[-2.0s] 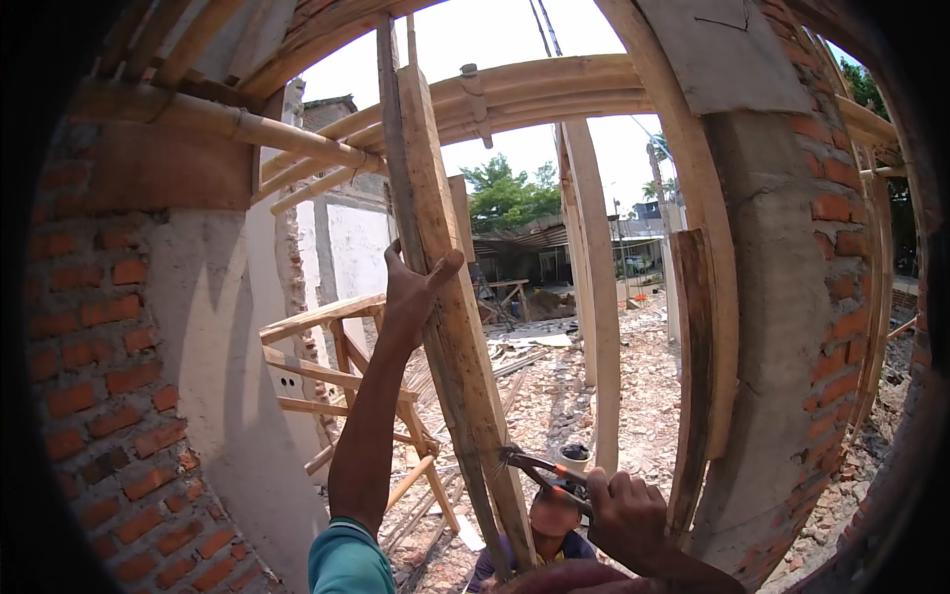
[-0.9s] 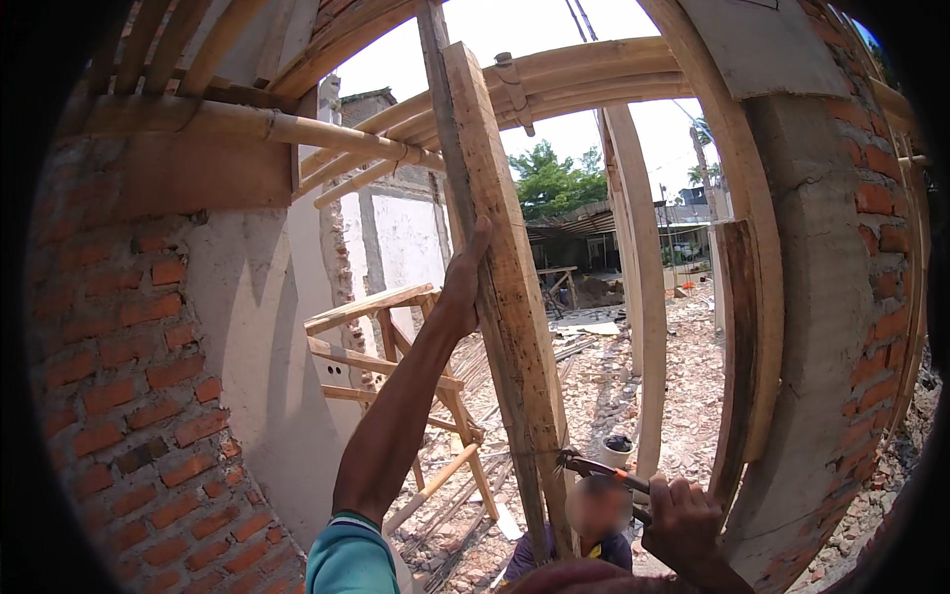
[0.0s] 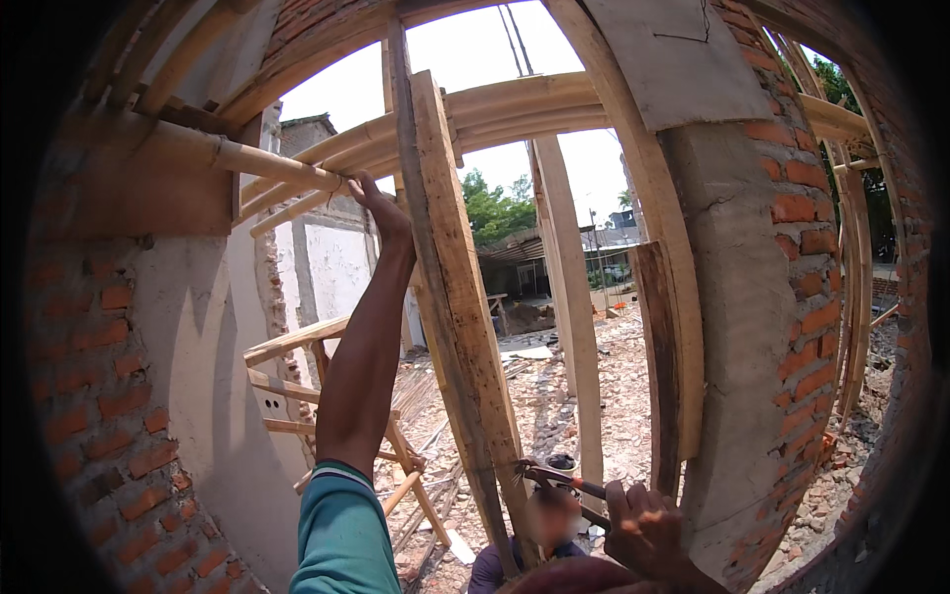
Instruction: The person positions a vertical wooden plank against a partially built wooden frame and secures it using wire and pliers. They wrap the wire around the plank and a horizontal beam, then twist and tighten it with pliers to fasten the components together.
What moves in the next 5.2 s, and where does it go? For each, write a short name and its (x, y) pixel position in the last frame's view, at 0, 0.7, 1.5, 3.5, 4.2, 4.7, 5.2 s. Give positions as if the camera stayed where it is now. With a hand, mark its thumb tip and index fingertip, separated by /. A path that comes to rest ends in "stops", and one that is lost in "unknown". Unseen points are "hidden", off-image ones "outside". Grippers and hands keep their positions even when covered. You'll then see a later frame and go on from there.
wire-bound pair of wooden planks: (460, 327) (460, 327) (460, 327) (545, 580) (655, 574) outside (798, 593)
pliers with orange and black handles: (567, 487) (577, 488) (607, 493) (665, 512) (859, 474) hidden hidden
left hand: (358, 173)/(361, 174) (351, 192)/(362, 189) (406, 162)/(411, 160) (550, 561)/(547, 533) outside/(579, 587) outside (589, 583)/(601, 580)
right hand: (616, 512)/(618, 495) (623, 513)/(624, 491) (647, 515)/(655, 494) (658, 514)/(675, 470) (837, 498)/(871, 448) unknown

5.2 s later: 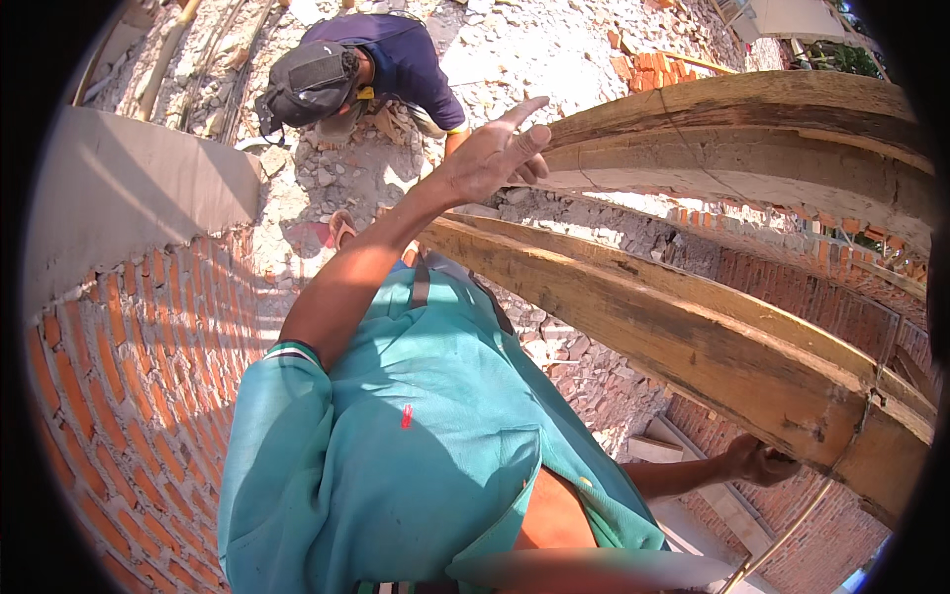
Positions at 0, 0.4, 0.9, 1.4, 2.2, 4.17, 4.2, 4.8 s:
wire-bound pair of wooden planks: (698, 334) (687, 344) (676, 343) (691, 324) (701, 336) (670, 338) (671, 336) (664, 388)
pliers with orange and black handles: (776, 453) (763, 467) (771, 454) (780, 440) (780, 451) (785, 478) (786, 479) (758, 521)
left hand: (554, 142)/(540, 120) (454, 132)/(450, 125) (395, 171)/(395, 142) (473, 134)/(462, 143) (473, 116)/(468, 114) (540, 200)/(543, 167) (538, 170)/(523, 154) (515, 144)/(505, 134)
right hand: (777, 416)/(799, 444) (756, 432)/(776, 460) (768, 420)/(786, 444) (769, 413)/(787, 434) (760, 428)/(781, 452) (763, 454)/(785, 479) (762, 453)/(785, 478) (740, 486)/(772, 514)

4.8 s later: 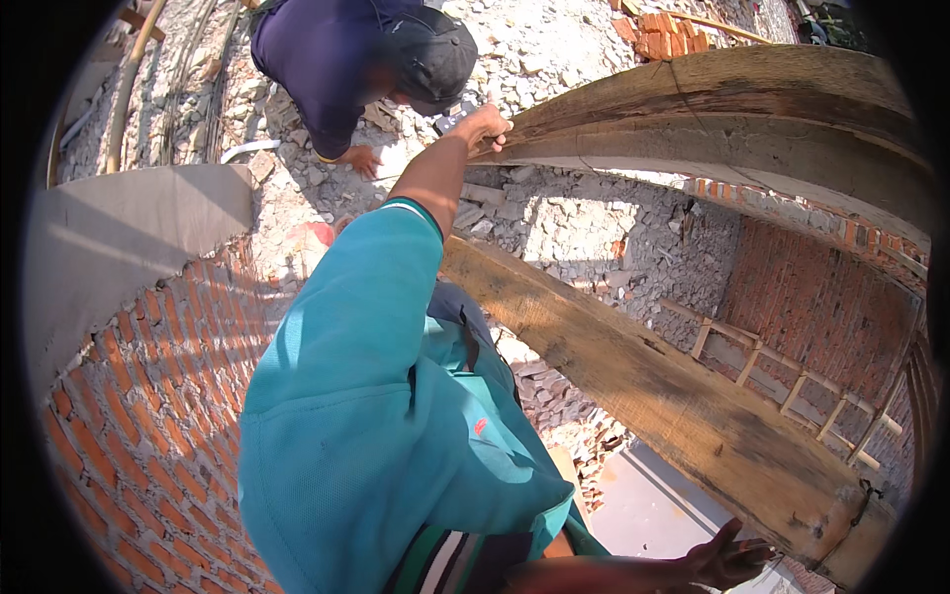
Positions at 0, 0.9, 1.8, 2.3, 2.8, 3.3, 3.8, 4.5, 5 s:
wire-bound pair of wooden planks: (675, 408) (675, 410) (678, 391) (671, 384) (673, 382) (674, 379) (702, 378) (711, 296) (704, 217)
pliers with orange and black handles: (757, 557) (745, 555) (790, 526) (792, 525) (790, 526) (791, 526) (819, 535) (860, 505) (871, 468)
left hand: (508, 125)/(497, 115) (575, 203)/(604, 173) (592, 380)/(644, 310) (598, 386)/(633, 303) (592, 382)/(624, 307) (597, 376)/(622, 306) (619, 375)/(643, 302) (616, 294)/(610, 213) (572, 233)/(558, 144)
right hand: (745, 518)/(772, 551) (743, 512)/(764, 549) (760, 499)/(780, 528) (763, 503)/(782, 526) (767, 497)/(787, 526) (771, 496)/(787, 527) (798, 507)/(809, 542) (836, 484)/(851, 519) (834, 451)/(860, 491)

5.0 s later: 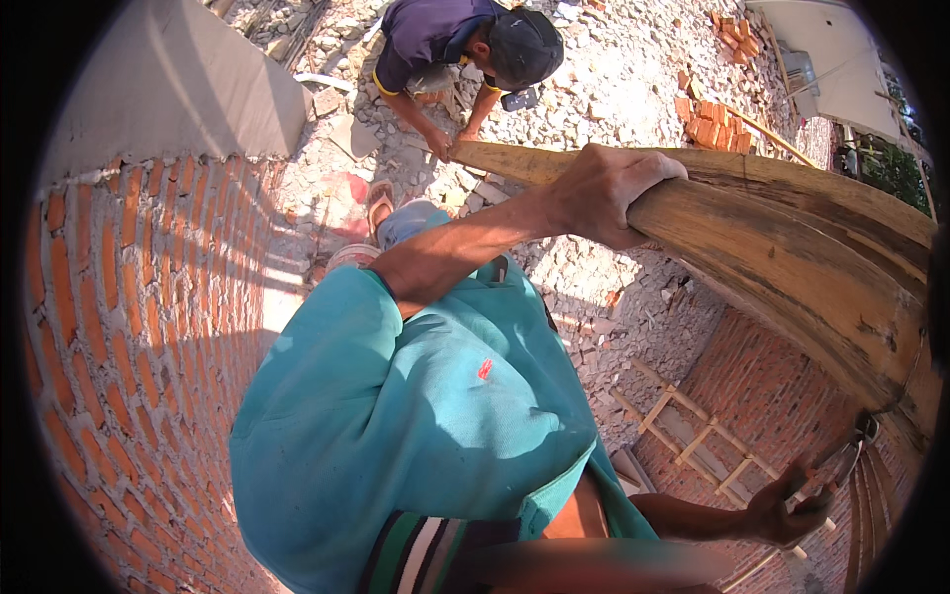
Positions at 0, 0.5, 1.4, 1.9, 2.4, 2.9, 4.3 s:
pliers with orange and black handles: (836, 463) (858, 339) hidden hidden (840, 54) (831, 63) (847, 137)
left hand: (659, 242)/(680, 179) (646, 159)/(647, 87) outside outside unknown
right hand: (806, 449)/(827, 483) (832, 381)/(851, 410) unknown

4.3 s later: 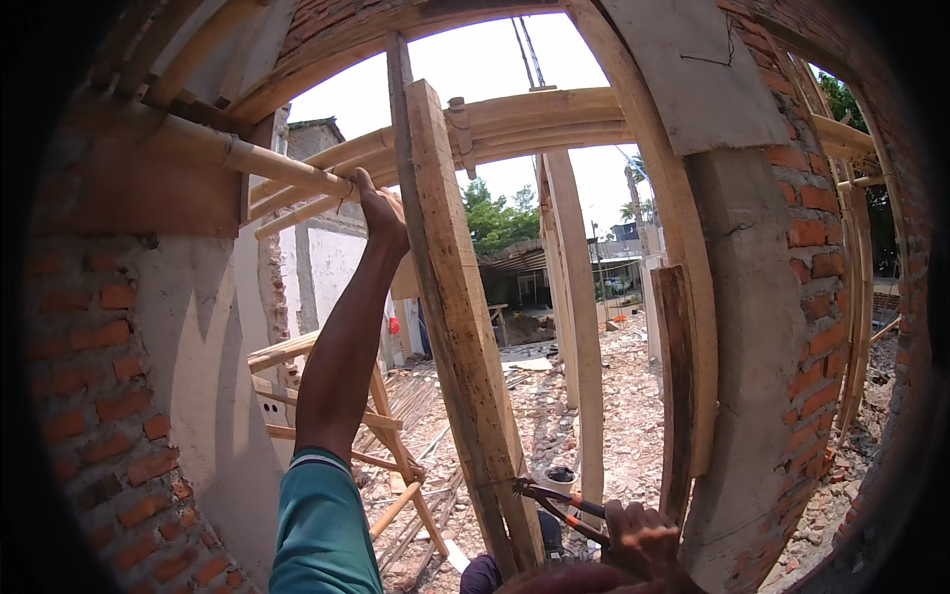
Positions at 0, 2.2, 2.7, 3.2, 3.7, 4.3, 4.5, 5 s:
wire-bound pair of wooden planks: (463, 334) (560, 507) (560, 507) (560, 507) (553, 457) (553, 460) (556, 538) outside
pliers with orange and black handles: (567, 508) (633, 498) (633, 493) (633, 486) (629, 503) (627, 496) (653, 499) (641, 526)
right hand: (602, 531)/(619, 514) (680, 514)/(677, 488) unknown

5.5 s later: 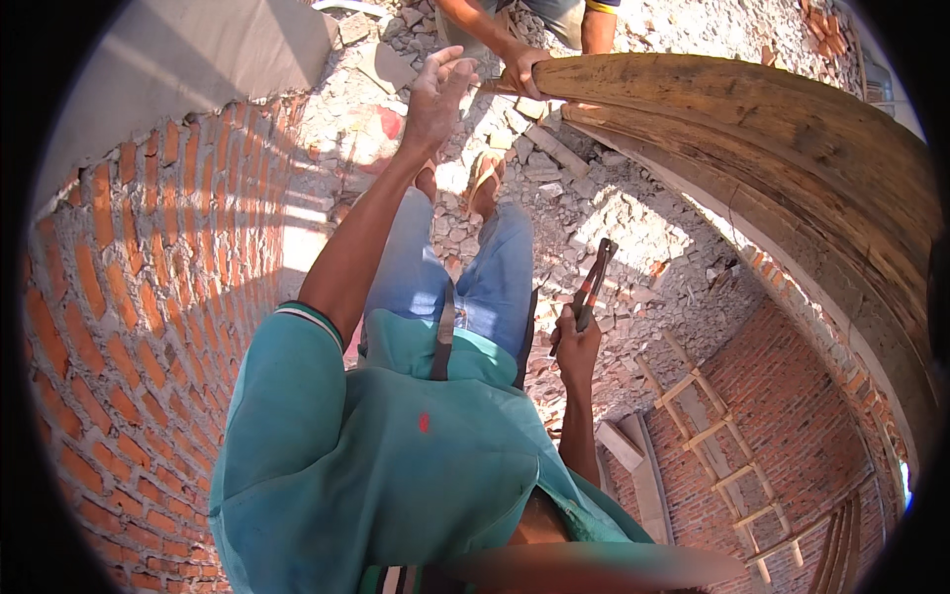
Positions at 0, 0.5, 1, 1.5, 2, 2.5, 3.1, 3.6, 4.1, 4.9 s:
pliers with orange and black handles: (588, 290) (511, 209) (505, 132) stops
loose length of thin tie wire: hidden hidden hidden hidden (339, 148) (303, 152) (357, 107) (421, 66) (429, 96) (385, 114)
left hand: (475, 82)/(461, 61) (431, 215)/(417, 207) (437, 133)/(436, 122) (384, 147)/(378, 148) (335, 165)/(330, 166) (322, 159)/(311, 163) (482, 86)/(487, 69) (406, 73)/(403, 81) (400, 129)/(413, 135) (372, 122)/(379, 126)
right hand: (568, 307)/(564, 314) (522, 231)/(536, 214) (526, 134)/(521, 126) (522, 129)/(522, 120) (515, 132)/(521, 121) (531, 67)/(531, 61) (544, 84)/(553, 80) (536, 73)/(543, 66) (508, 58)/(515, 47) (496, 119)/(492, 108)

